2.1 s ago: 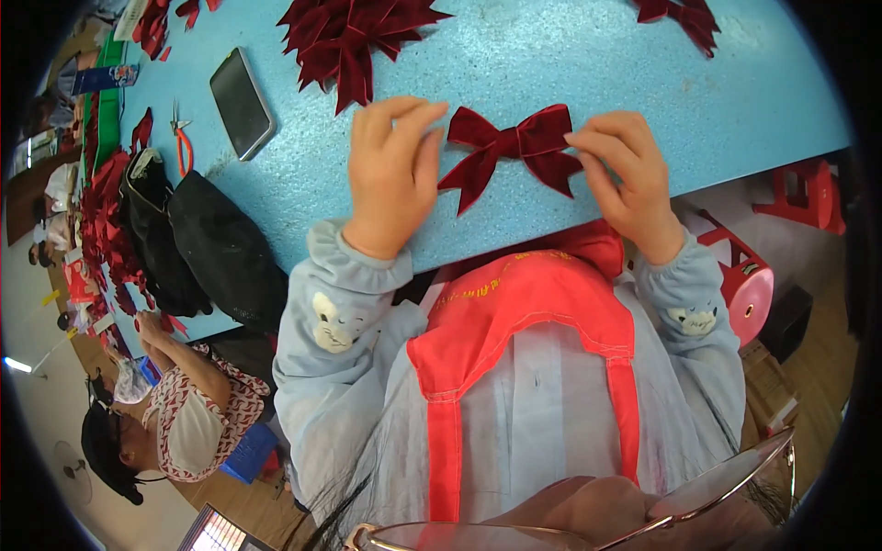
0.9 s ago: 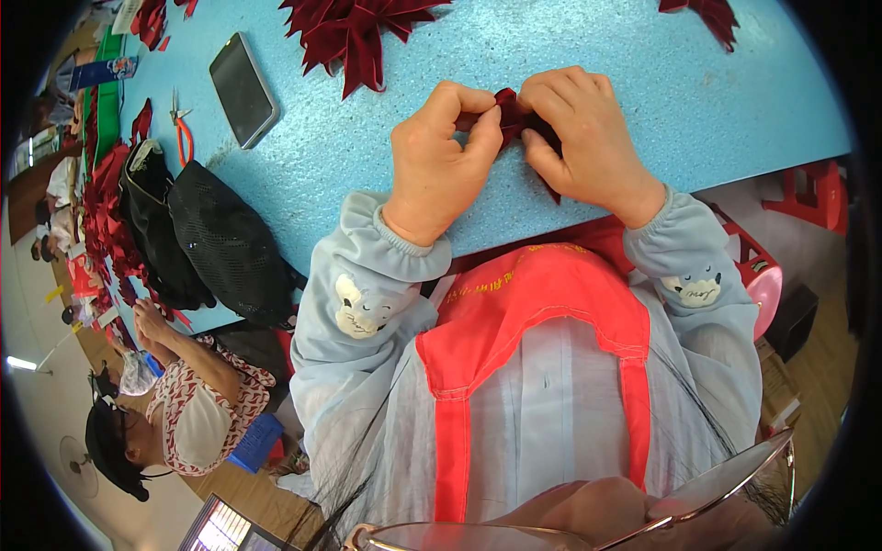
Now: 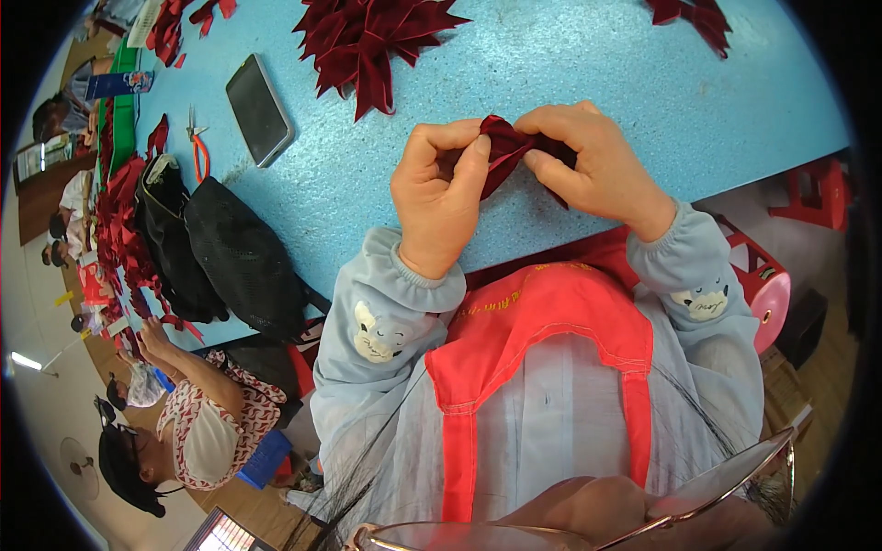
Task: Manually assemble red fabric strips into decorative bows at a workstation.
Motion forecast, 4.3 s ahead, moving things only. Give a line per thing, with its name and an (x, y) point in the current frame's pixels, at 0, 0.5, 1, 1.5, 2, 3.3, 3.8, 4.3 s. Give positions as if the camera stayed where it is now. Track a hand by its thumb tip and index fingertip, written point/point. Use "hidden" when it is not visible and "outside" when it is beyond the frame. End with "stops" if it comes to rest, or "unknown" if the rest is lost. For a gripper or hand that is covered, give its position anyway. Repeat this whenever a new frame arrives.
dark red velvet bow: (507, 145) (523, 162) (536, 154) (536, 167) (536, 186) (532, 185) (536, 177) (544, 176)
left hand: (487, 143)/(478, 133) (503, 158)/(497, 150) (474, 138)/(484, 133) (510, 164)/(516, 168) (526, 177)/(527, 196) (519, 184)/(520, 189) (538, 178)/(546, 183) (544, 182)/(559, 196)
right hand: (543, 154)/(530, 134) (555, 159)/(537, 145) (572, 155)/(546, 117) (599, 127)/(584, 93) (560, 195)/(551, 166) (565, 195)/(549, 175) (590, 156)/(574, 121) (598, 163)/(576, 139)

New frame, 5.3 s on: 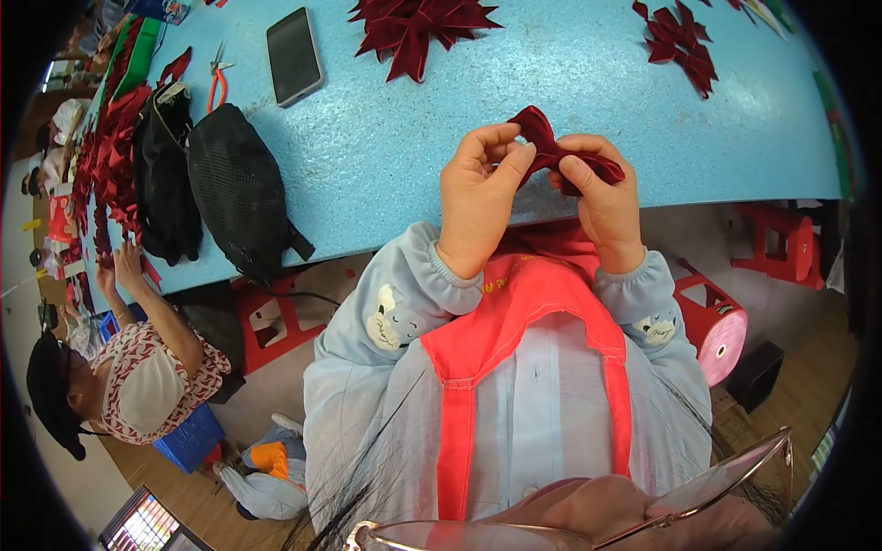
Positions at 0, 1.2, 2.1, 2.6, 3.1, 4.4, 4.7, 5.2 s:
dark red velvet bow: (554, 153) (548, 164) (553, 154) (543, 149) (527, 153) (530, 138) (534, 136) (550, 147)
left hand: (529, 146)/(524, 133) (533, 155)/(542, 142) (539, 163)/(528, 141) (539, 163)/(526, 147) (514, 144)/(511, 159) (506, 125)/(512, 132) (511, 143)/(517, 147) (536, 169)/(536, 168)
right hand: (567, 161)/(564, 144) (563, 164)/(563, 143) (566, 145)/(567, 113) (566, 138)/(564, 107) (559, 132)/(554, 100) (559, 141)/(549, 127) (583, 123)/(572, 104) (564, 142)/(553, 134)

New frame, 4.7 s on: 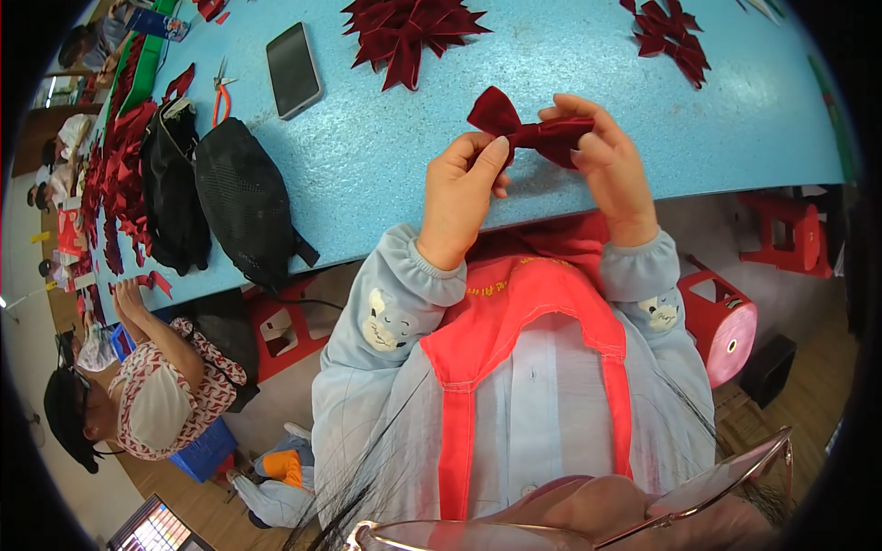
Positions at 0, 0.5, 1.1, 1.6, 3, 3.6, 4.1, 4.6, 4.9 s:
dark red velvet bow: (526, 135) (544, 145) (524, 152) (525, 142) (515, 155) (512, 153) (517, 152) (508, 146) (512, 137)
left hand: (504, 143)/(511, 148) (531, 168)/(532, 167) (532, 170)/(530, 162) (514, 153)/(515, 146) (485, 149)/(483, 135) (470, 153)/(474, 143) (463, 180)/(469, 165) (464, 198)/(480, 166) (504, 193)/(514, 169)
right hand: (574, 119)/(563, 101) (556, 139)/(546, 132) (542, 141)/(531, 137) (544, 143)/(534, 139) (541, 174)/(517, 158) (542, 174)/(519, 160) (541, 170)/(523, 158) (554, 179)/(528, 167) (577, 161)/(558, 146)

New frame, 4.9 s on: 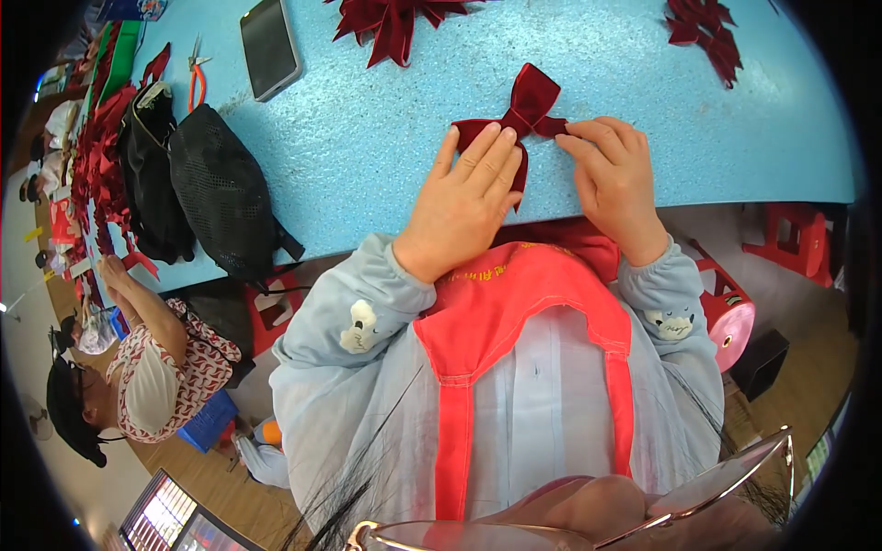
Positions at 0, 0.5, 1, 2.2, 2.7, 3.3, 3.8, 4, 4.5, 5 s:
dark red velvet bow: (518, 125) (511, 127) (511, 127) (513, 137) outside outside outside outside outside outside
left hand: (506, 188)/(518, 161) (502, 236)/(509, 189) (481, 228)/(471, 181) (477, 127)/(461, 112) (393, 64)/(374, 43) (450, 126)/(451, 118) outside outside outside (589, 129)/(594, 119)
right hand: (590, 156)/(570, 140) (597, 149)/(583, 130) (607, 139)/(598, 125) (561, 115)/(562, 96) outside (513, 2)/outside (436, 32)/(392, 18) (437, 36)/(398, 22) outside outside

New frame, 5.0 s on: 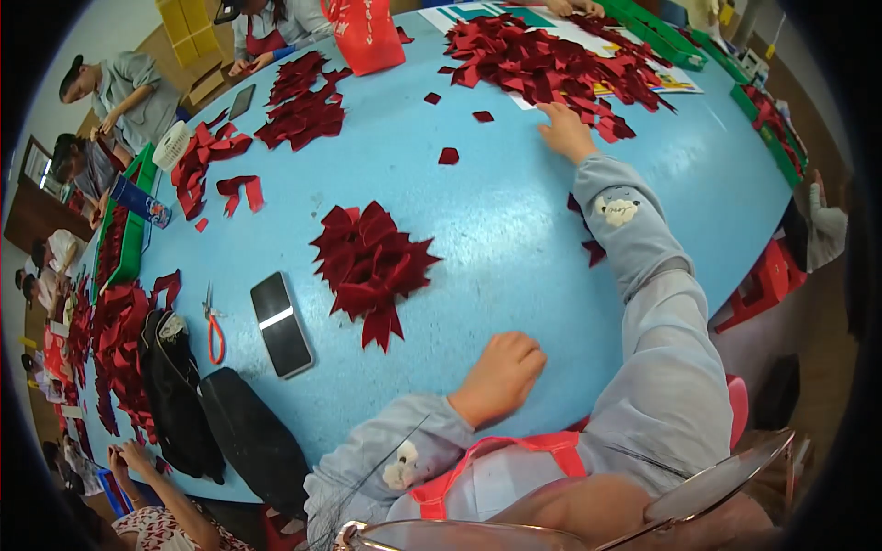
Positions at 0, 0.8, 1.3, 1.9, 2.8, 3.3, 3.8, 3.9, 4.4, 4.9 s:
long red velvet ribbon strip: hidden (554, 66) (608, 350) (610, 424) (578, 472) (541, 480) (484, 450) (474, 449) (448, 442) (445, 437)
left hand: (539, 370)/(542, 363) (544, 357)/(545, 350) (524, 329)/(564, 313) (618, 445)/(622, 442) (561, 481)/(564, 464) (544, 502)/(550, 487) (477, 454)/(471, 452) (467, 454)/(462, 451) (439, 427)/(435, 429) (439, 420)/(431, 424)
right hand: (544, 124)/(545, 109) (585, 31)/(580, 26) (761, 319)/(755, 296) (621, 428)/(605, 421) (595, 456)/(583, 438) (537, 445)/(524, 429) (483, 410)/(467, 397) (467, 411)/(450, 398) (446, 389)/(415, 369) (434, 375)/(410, 361)

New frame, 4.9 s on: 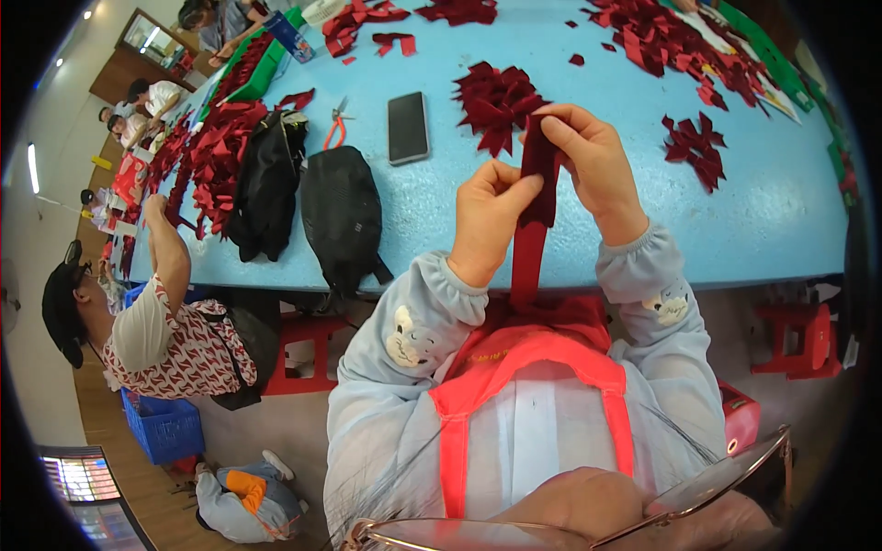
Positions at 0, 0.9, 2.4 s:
long red velvet ribbon strip: (536, 193) (497, 156) (435, 140)
left hand: (538, 173)/(528, 179) (496, 129)/(496, 112) (431, 126)/(422, 117)
right hand: (549, 122)/(533, 111) (514, 92)/(494, 91) (452, 69)/(416, 64)

